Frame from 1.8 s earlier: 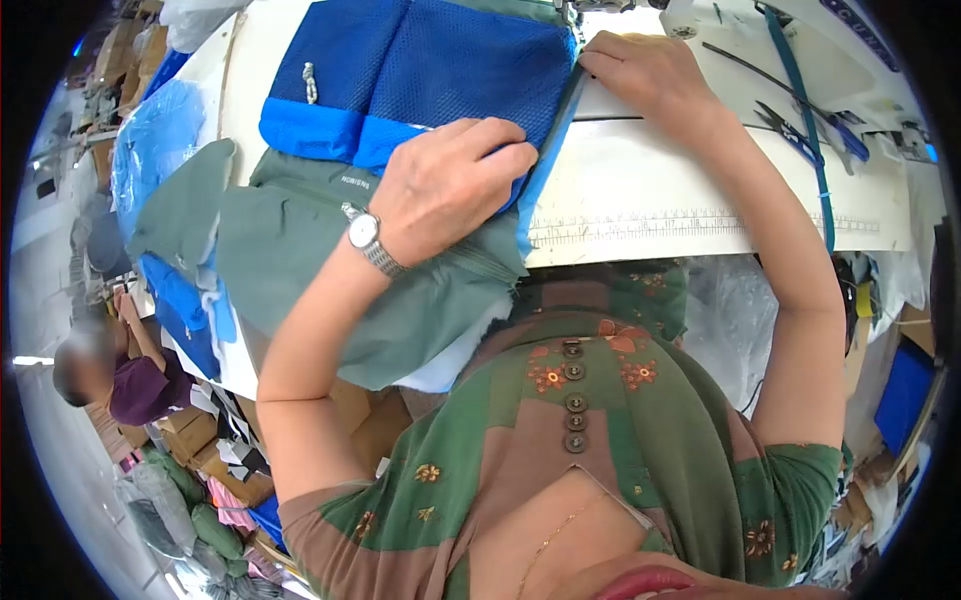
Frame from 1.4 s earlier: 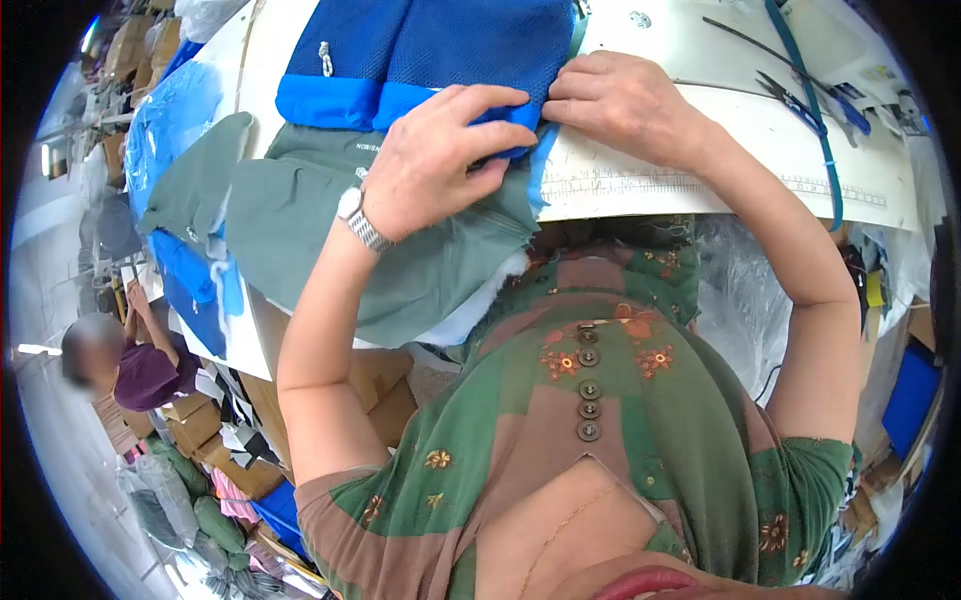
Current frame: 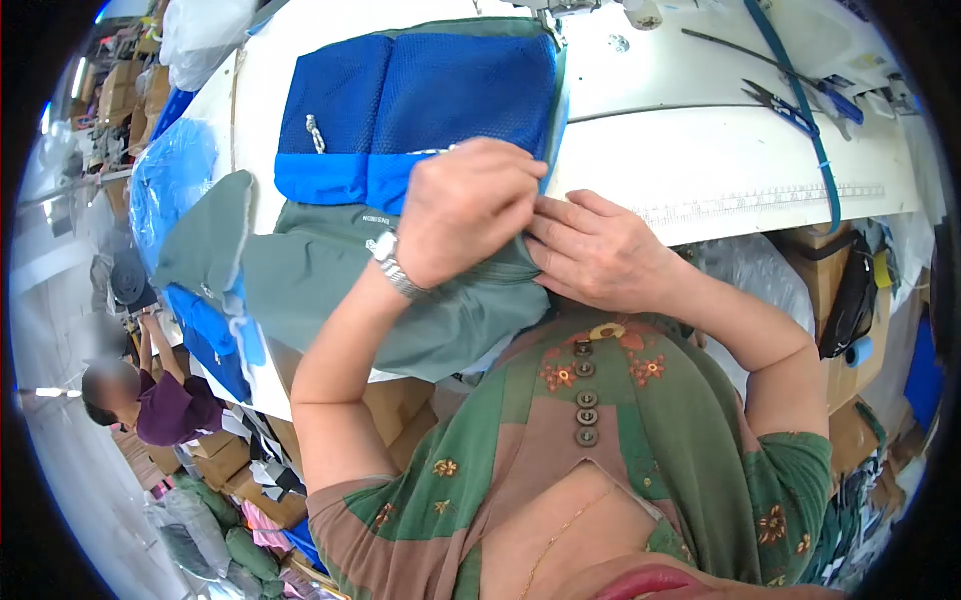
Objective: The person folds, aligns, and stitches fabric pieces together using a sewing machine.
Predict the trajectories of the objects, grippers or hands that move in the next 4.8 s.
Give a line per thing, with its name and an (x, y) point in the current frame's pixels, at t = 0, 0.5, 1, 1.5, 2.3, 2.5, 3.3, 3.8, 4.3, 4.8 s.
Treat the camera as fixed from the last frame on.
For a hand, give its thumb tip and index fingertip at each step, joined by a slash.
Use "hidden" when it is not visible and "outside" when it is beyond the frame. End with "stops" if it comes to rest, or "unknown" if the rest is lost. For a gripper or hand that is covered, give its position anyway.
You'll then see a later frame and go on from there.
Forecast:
green fabric bag panel with blue mesh pockets: (402, 213) (400, 210) (393, 211) (402, 218) (408, 223) (405, 216) (427, 210) (429, 189) (423, 188) (411, 198)
left hand: (524, 190)/(520, 190) (494, 173)/(494, 167) (500, 176)/(498, 172) (535, 204)/(537, 199) (523, 213)/(529, 209) (513, 185)/(516, 191) (554, 155)/(560, 119) (558, 120)/(560, 103) (566, 104)/(548, 100) (578, 107)/(569, 88)
right hand: (549, 269)/(534, 238) (551, 180)/(548, 168) (576, 236)/(567, 215) (573, 239)/(561, 218) (586, 201)/(574, 182) (578, 203)/(577, 186) (603, 209)/(600, 192) (610, 164)/(608, 150) (610, 113)/(592, 100) (610, 103)/(592, 101)

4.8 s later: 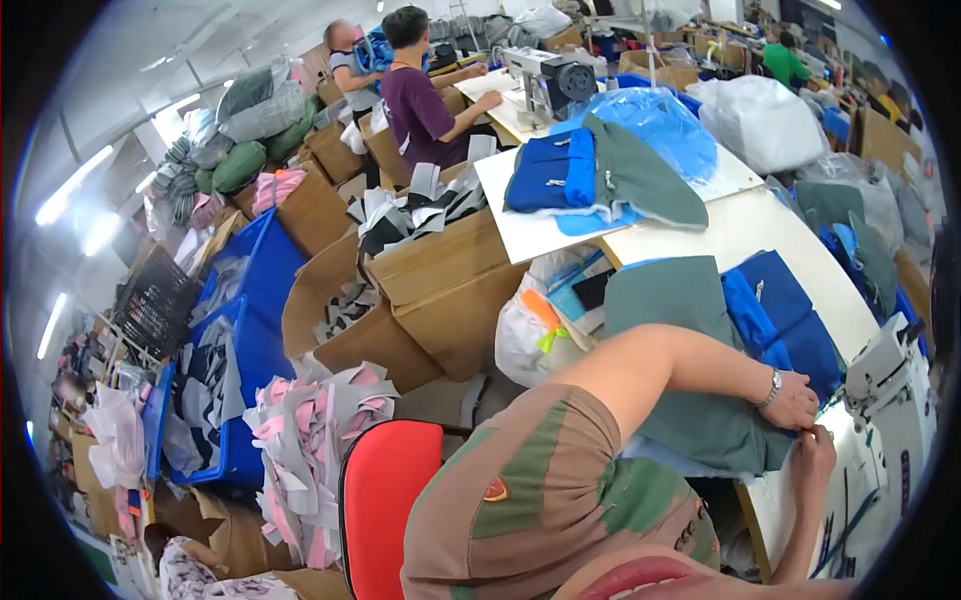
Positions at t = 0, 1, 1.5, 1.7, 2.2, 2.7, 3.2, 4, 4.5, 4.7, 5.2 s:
green fabric bag panel with blue mesh pockets: (721, 352) (729, 348) (734, 339) (735, 340) (737, 341) (736, 342) (746, 346) (755, 369) (759, 376) (762, 373) (770, 372)
left hand: (793, 434)/(800, 425) (777, 449)/(797, 430) (776, 449)/(798, 431) (776, 449)/(798, 430) (776, 447)/(799, 428) (776, 448)/(799, 428) (778, 446)/(801, 427) (775, 447)/(800, 434) (742, 443)/(749, 446) (752, 430)/(754, 434) (763, 443)/(775, 441)
right hand: (805, 446)/(804, 436) (778, 464)/(783, 450) (772, 472)/(783, 454) (773, 472)/(785, 452) (769, 483)/(779, 455) (757, 485)/(772, 459) (759, 478)/(771, 458) (730, 486)/(747, 470) (765, 494)/(777, 486) (767, 483)/(784, 465) (765, 480)/(771, 475)

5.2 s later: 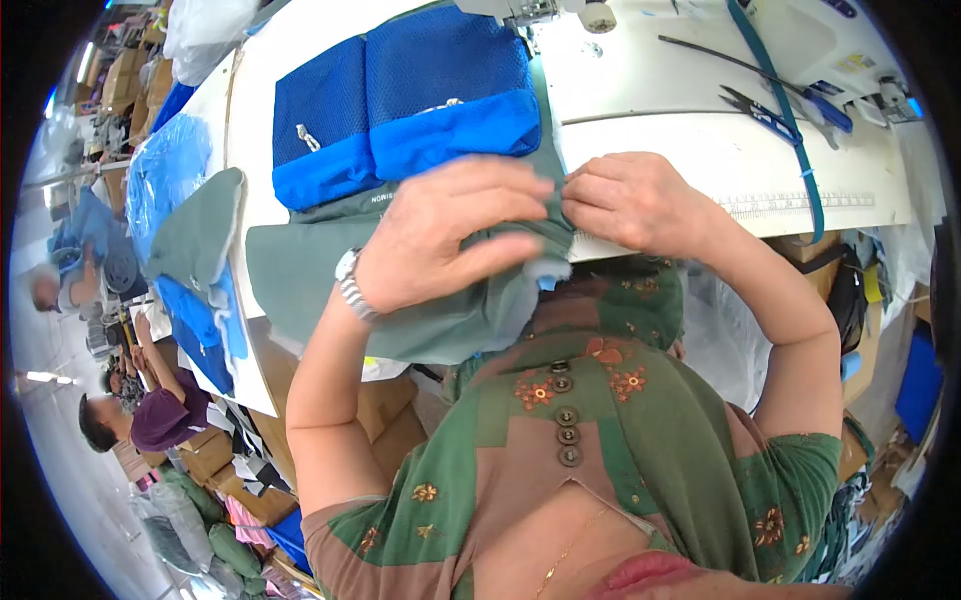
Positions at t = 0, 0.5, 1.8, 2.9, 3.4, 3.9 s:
green fabric bag panel with blue mesh pockets: (402, 195) (401, 190) (400, 142) (374, 77) (385, 67) (379, 59)
left hand: (517, 253)/(527, 218) (531, 203)/(545, 155) (537, 132)/(545, 102) (464, 141)/(512, 107) (505, 122)/(536, 96) (493, 96)/(526, 81)
right hand: (595, 221)/(592, 211) (594, 231)/(594, 221) (586, 144)/(588, 138) (566, 100)/(566, 95) (575, 98)/(559, 87) (575, 87)/(563, 69)

